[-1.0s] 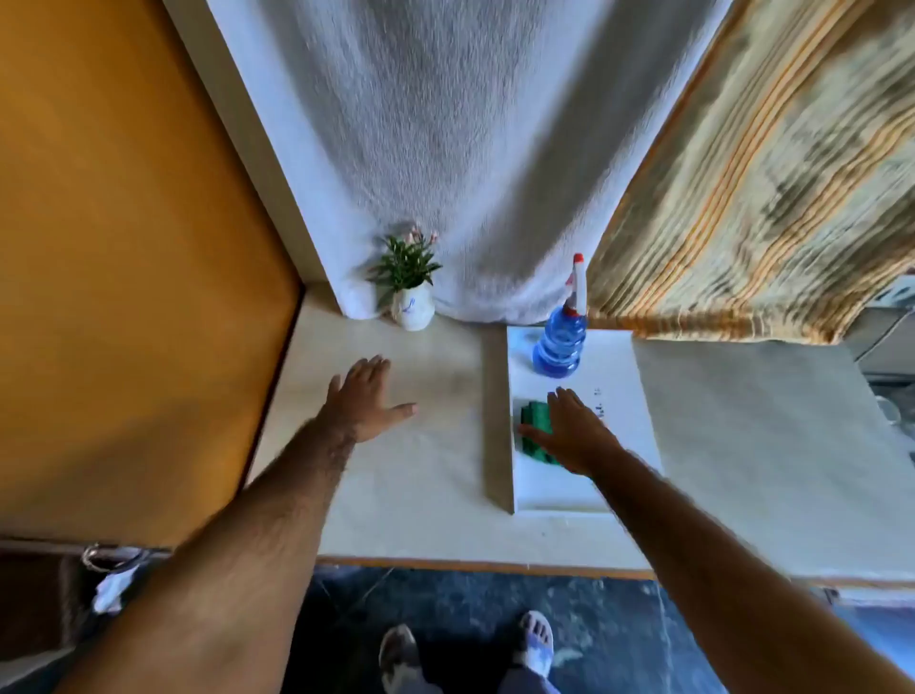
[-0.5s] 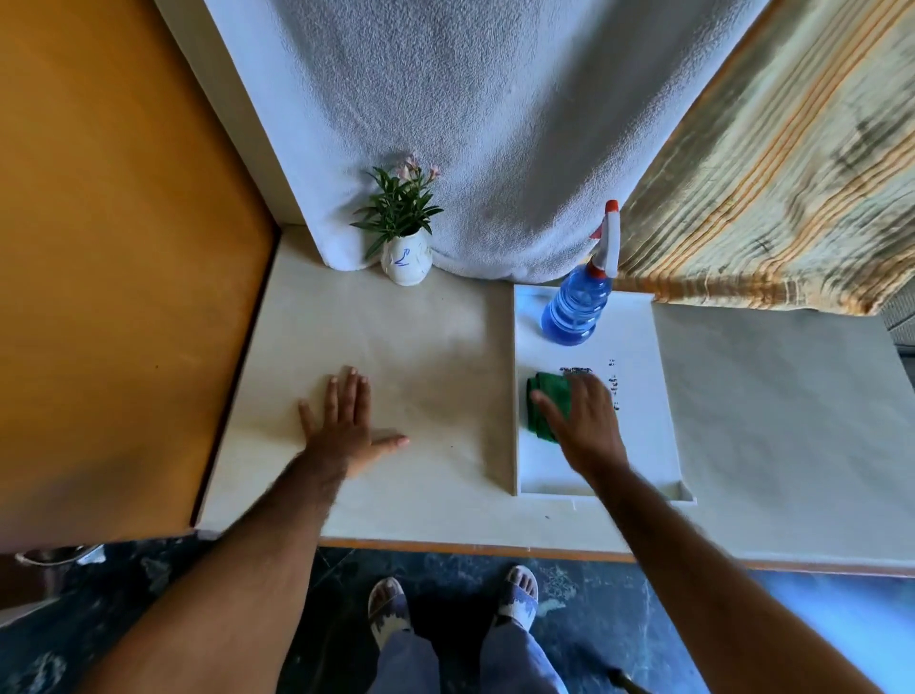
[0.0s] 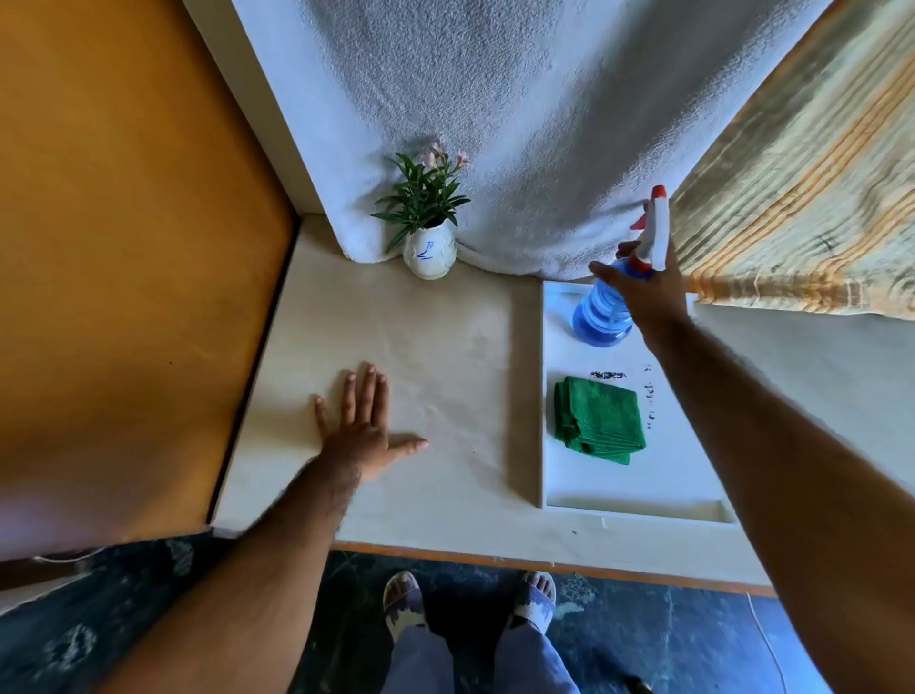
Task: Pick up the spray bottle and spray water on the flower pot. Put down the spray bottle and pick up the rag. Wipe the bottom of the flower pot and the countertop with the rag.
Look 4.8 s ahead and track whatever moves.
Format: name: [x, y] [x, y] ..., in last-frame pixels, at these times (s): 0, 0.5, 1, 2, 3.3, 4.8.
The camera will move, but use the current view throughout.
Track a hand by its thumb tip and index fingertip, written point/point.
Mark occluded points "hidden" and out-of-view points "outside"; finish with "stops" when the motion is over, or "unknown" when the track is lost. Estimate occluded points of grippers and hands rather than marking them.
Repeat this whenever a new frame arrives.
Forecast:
blue spray bottle: [618, 293] [614, 284] [481, 366] [476, 357] [616, 311] [622, 302]
folded green rag: [599, 418] [599, 418] [599, 418] [599, 418] [599, 418] [410, 262]
right hand: [592, 268]/[629, 239] [609, 241]/[623, 216] [446, 322]/[443, 308] [451, 296]/[453, 302] [603, 265]/[629, 265] [431, 276]/[411, 257]

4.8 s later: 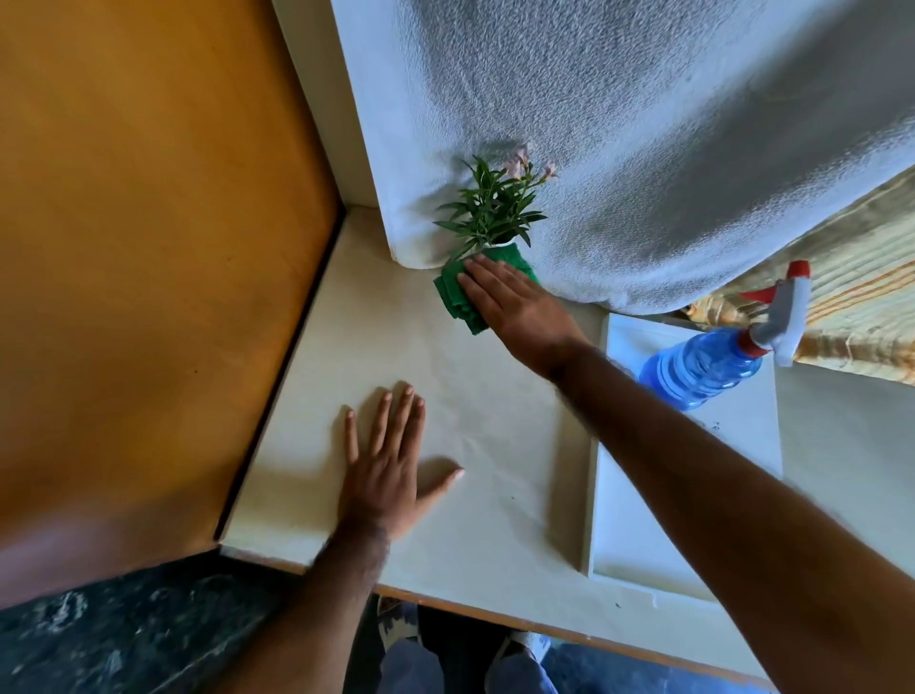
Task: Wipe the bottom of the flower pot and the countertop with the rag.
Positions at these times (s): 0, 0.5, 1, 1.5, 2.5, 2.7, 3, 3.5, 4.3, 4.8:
folded green rag: [482, 288] [471, 299] [471, 315] [469, 294] [486, 286] [487, 296] [484, 284] [483, 283] [483, 313] [571, 378]
right hand: [495, 300]/[473, 274] [482, 316]/[457, 295] [488, 324]/[460, 307] [478, 304]/[451, 289] [493, 300]/[469, 286] [498, 305]/[471, 295] [498, 294]/[469, 283] [505, 294]/[472, 275] [510, 324]/[475, 302] [591, 390]/[566, 347]

